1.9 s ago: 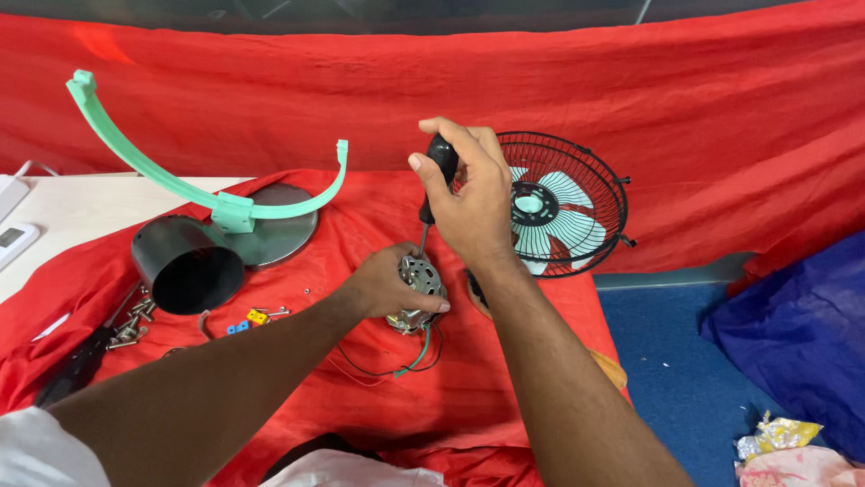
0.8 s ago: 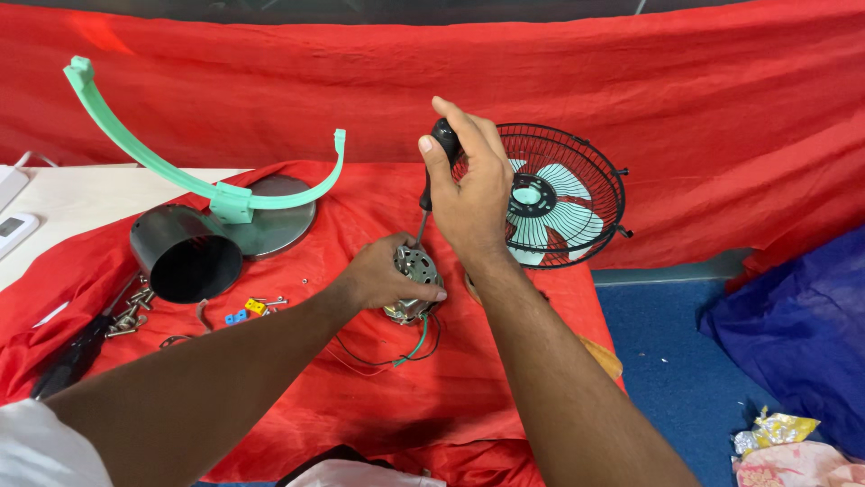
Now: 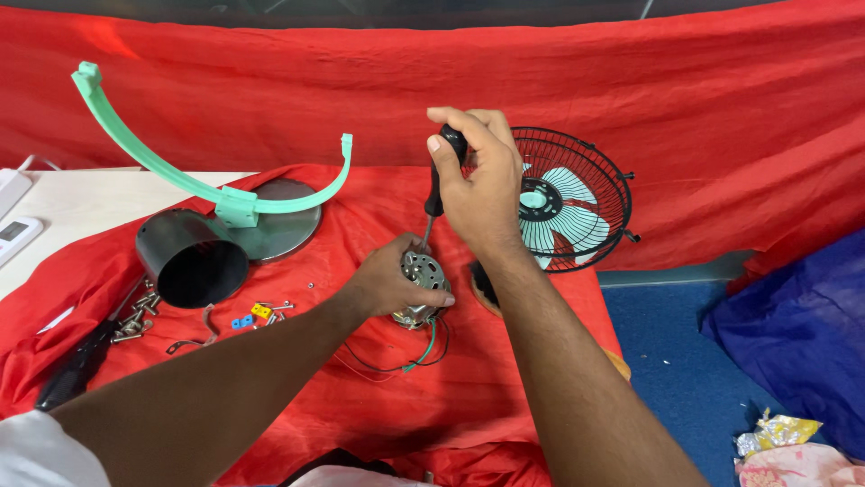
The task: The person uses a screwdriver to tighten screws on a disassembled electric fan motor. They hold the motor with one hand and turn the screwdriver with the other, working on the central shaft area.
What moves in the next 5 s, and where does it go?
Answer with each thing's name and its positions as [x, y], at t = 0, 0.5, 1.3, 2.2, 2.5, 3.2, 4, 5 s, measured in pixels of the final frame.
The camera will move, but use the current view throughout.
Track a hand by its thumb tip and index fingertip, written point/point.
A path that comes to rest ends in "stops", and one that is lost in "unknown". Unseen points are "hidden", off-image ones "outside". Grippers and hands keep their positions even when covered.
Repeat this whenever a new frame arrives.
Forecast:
black-handled screwdriver: [437, 193] [435, 196] [432, 193] [428, 196] [434, 198] [433, 206] [425, 207] [428, 200]
right hand: [434, 140]/[435, 112] [438, 142]/[436, 116] [430, 146]/[426, 101] [425, 141]/[424, 104] [431, 151]/[439, 120] [438, 153]/[439, 124] [427, 168]/[417, 131] [438, 151]/[431, 112]

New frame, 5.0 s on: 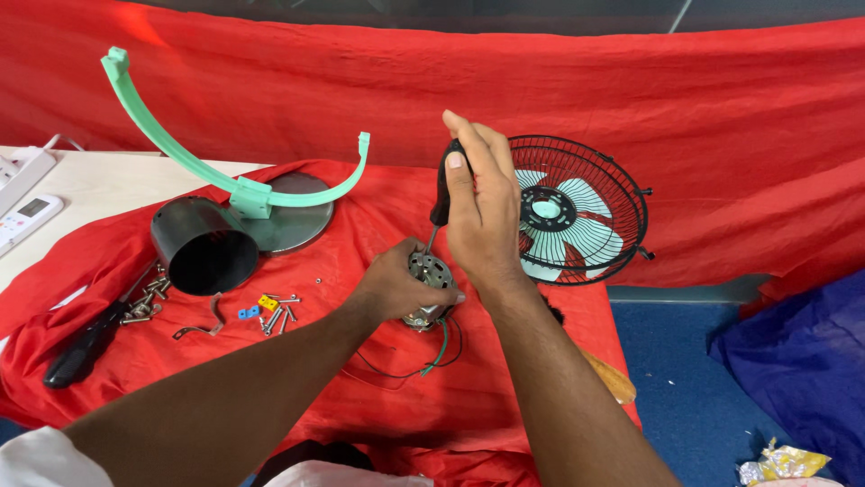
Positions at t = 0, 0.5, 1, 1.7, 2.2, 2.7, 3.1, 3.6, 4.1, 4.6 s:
right hand: [455, 154]/[451, 115] [436, 149]/[431, 117] [429, 157]/[425, 130] [439, 150]/[449, 120] [438, 173]/[444, 127] [443, 171]/[450, 122] [440, 163]/[444, 116] [454, 178]/[467, 135] [449, 180]/[463, 137] [433, 169]/[440, 129]

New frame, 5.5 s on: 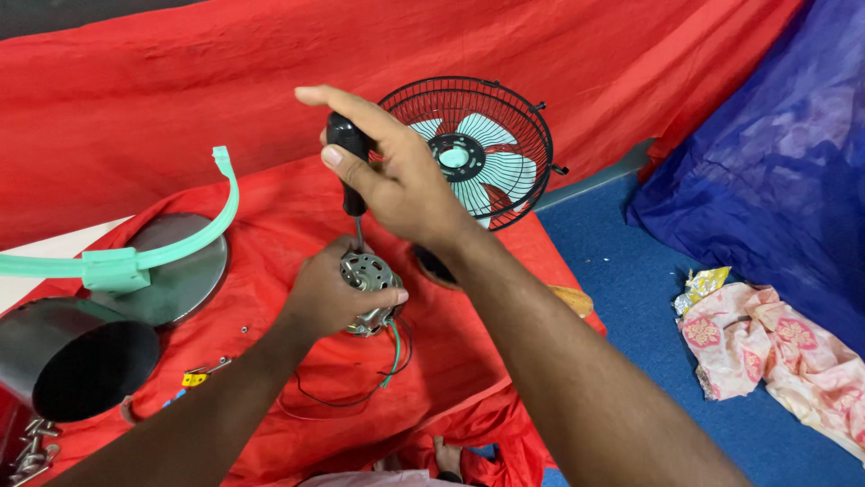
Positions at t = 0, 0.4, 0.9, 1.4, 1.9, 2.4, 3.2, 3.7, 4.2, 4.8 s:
black-handled screwdriver: [353, 192] [333, 203] [334, 206] [335, 206] [346, 189] [330, 209] [347, 193] [333, 202] [359, 181] [360, 186]
left hand: [400, 298]/[367, 258] [399, 302]/[370, 260] [403, 291]/[361, 267] [405, 291]/[356, 265] [403, 295]/[355, 266] [402, 297]/[357, 262] [405, 294]/[350, 265] [402, 294]/[350, 268] [388, 279]/[356, 278] [329, 347]/[327, 308]
right hand: [325, 158]/[306, 95] [288, 177]/[269, 139] [316, 196]/[286, 157] [303, 187]/[284, 149] [325, 170]/[306, 109] [294, 202]/[277, 155] [321, 166]/[324, 112] [304, 184]/[297, 129] [348, 145]/[369, 86] [346, 149]/[369, 88]

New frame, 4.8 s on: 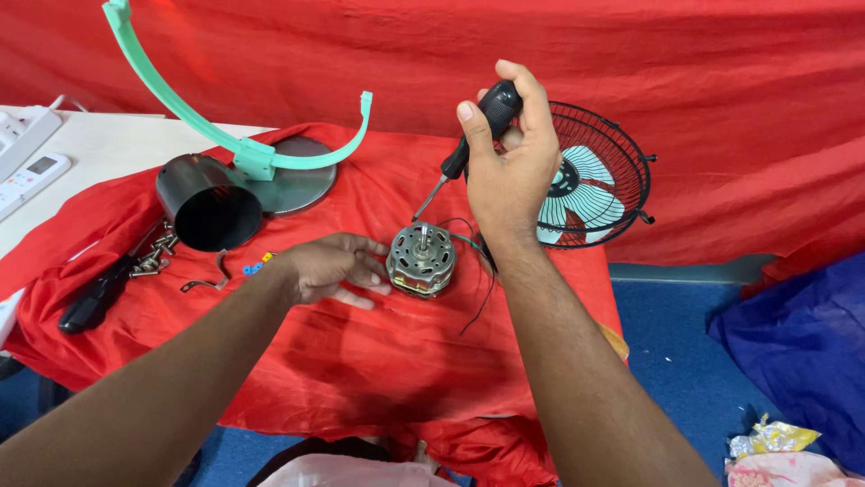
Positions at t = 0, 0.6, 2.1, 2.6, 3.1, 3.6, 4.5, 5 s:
black-handled screwdriver: [459, 157] [432, 159] [356, 247] stops
round metal fan motor with wires: [420, 261] [420, 261] [420, 261] [420, 261] [420, 261] [420, 261] [420, 261] [420, 239]
left hand: [378, 279]/[388, 253] [364, 285]/[364, 282] [298, 262]/[294, 248] [334, 241]/[336, 237] [380, 226]/[387, 223] [367, 235]/[380, 216] [295, 256]/[295, 253] [373, 239]/[376, 241]
right hand: [464, 109]/[502, 67] [429, 106]/[458, 61] [334, 312]/[325, 300] [319, 348]/[317, 340] [357, 320]/[351, 310] [330, 314]/[327, 304] [346, 291]/[343, 283] [375, 240]/[382, 217]

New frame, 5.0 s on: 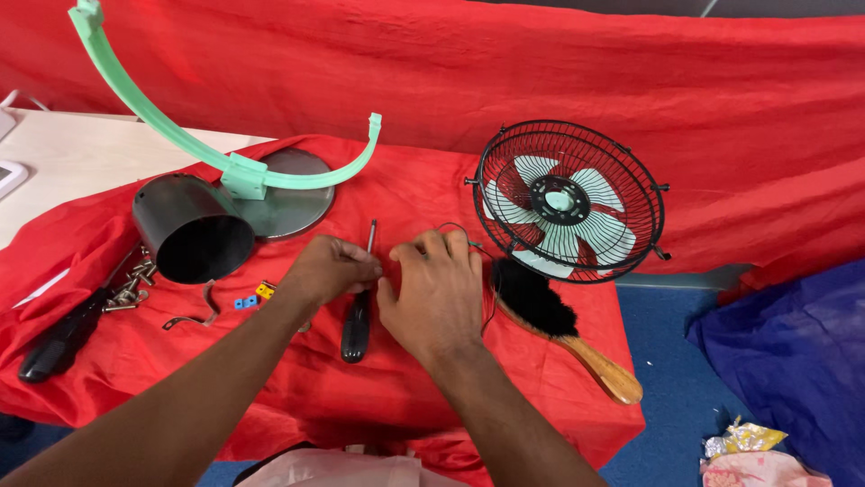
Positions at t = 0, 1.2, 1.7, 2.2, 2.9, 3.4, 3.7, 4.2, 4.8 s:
black-handled screwdriver: [362, 295] [362, 295] [362, 295] [362, 295] [362, 295] [362, 295] [362, 295] [364, 305] [373, 311]
round metal fan motor with wires: [427, 271] [441, 266] [443, 266] [446, 271] [435, 275] [432, 276] [440, 284] stops
left hand: [376, 268]/[378, 269] [411, 256]/[415, 256] [413, 255]/[420, 251] [416, 256]/[423, 252] [409, 259]/[420, 250] [410, 248]/[415, 266] [429, 260]/[417, 260] [443, 278]/[423, 261] [439, 283]/[429, 270]
right hand: [386, 282]/[394, 259] [425, 290]/[441, 240] [433, 290]/[445, 242] [435, 295]/[452, 244] [425, 302]/[434, 247] [411, 301]/[421, 245] [353, 387]/[345, 339] [348, 377]/[359, 347] [374, 356]/[403, 315]

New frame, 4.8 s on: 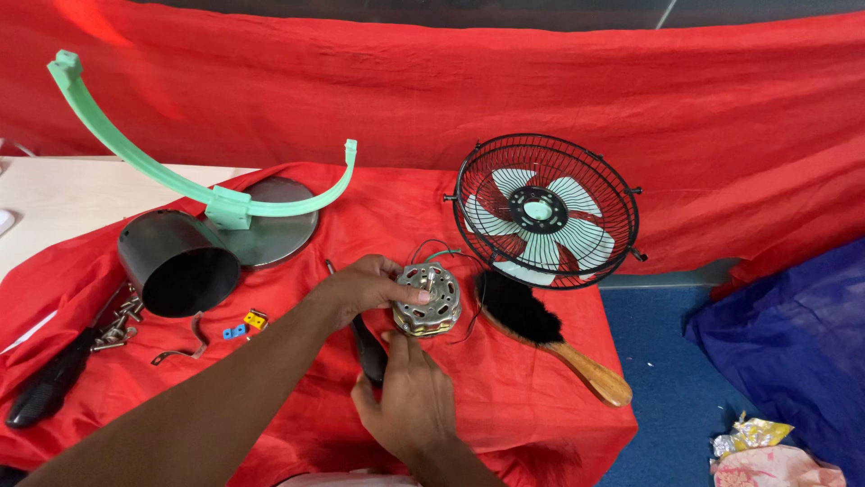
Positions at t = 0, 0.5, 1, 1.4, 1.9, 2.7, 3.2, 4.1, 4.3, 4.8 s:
black-handled screwdriver: [359, 331] [432, 346] [491, 231] [425, 222] [413, 221] [408, 218] [393, 215] [390, 213] [386, 214] [382, 218]
right hand: [363, 376]/[389, 334] [454, 355]/[464, 341] [540, 199]/[550, 166] [427, 192]/[445, 160] [409, 189]/[424, 152] [398, 175]/[403, 131] [377, 180]/[374, 123] [375, 176]/[387, 123] [384, 177]/[383, 112] [370, 180]/[370, 120]

